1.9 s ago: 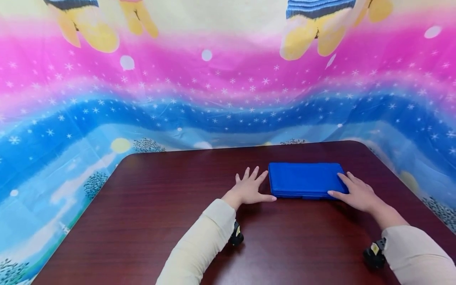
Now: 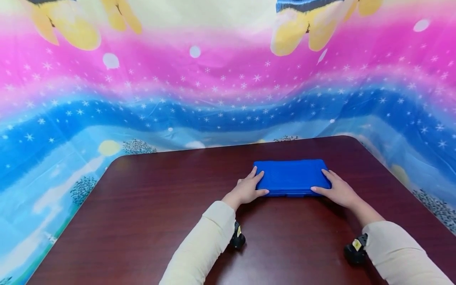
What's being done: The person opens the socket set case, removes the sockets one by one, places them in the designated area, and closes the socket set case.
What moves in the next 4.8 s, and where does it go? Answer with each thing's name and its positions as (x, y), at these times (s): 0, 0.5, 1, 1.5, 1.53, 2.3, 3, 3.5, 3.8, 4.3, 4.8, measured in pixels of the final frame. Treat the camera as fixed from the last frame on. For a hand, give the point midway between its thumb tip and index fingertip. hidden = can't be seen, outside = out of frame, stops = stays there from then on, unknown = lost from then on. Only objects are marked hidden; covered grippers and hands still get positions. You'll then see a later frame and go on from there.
blue plastic socket set case: (291, 177) (281, 179) (271, 181) (260, 183) (259, 184) (247, 186) (235, 188) stops

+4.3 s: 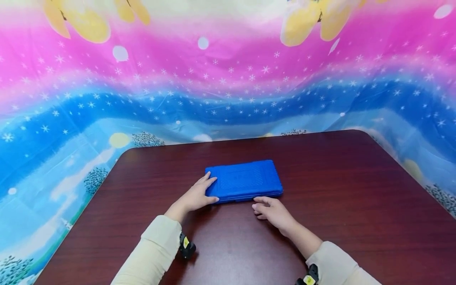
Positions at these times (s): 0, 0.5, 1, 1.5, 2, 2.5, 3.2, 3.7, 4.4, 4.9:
right hand: (256, 203) (253, 203) (252, 202) (255, 200) (249, 196) (245, 195) (247, 200) (246, 203) (248, 204) (274, 186)

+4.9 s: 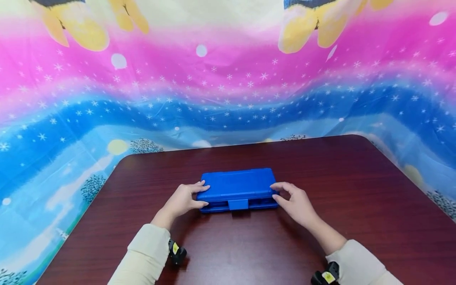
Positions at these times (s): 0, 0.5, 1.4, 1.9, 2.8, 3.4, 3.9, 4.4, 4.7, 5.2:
blue plastic socket set case: (238, 189) (238, 191) (235, 194) (233, 198) (231, 205) stops
left hand: (210, 195) (210, 195) (200, 200) (206, 206) (209, 222) (207, 226) (205, 224) unknown
right hand: (274, 193) (272, 190) (268, 182) (268, 178) (269, 163) (266, 161) (264, 167) (264, 173) stops

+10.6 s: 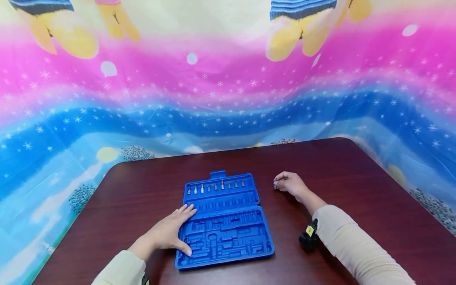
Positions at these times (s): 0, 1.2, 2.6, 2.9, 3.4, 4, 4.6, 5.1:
right hand: (277, 182) (275, 185) (272, 182) (265, 180) (251, 179) (244, 178) stops

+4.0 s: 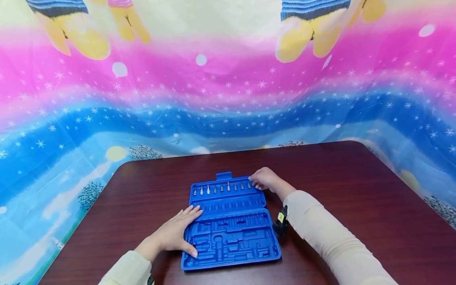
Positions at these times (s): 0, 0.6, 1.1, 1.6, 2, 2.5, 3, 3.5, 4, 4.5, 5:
small metal bit socket: (249, 185) (249, 186) (249, 185) (250, 185) (251, 181) (259, 181) (272, 181) (285, 182) (289, 188) stops
right hand: (251, 180) (249, 181) (250, 181) (250, 182) (252, 176) (260, 176) (274, 175) (288, 176) (291, 183) (290, 186) (289, 187)

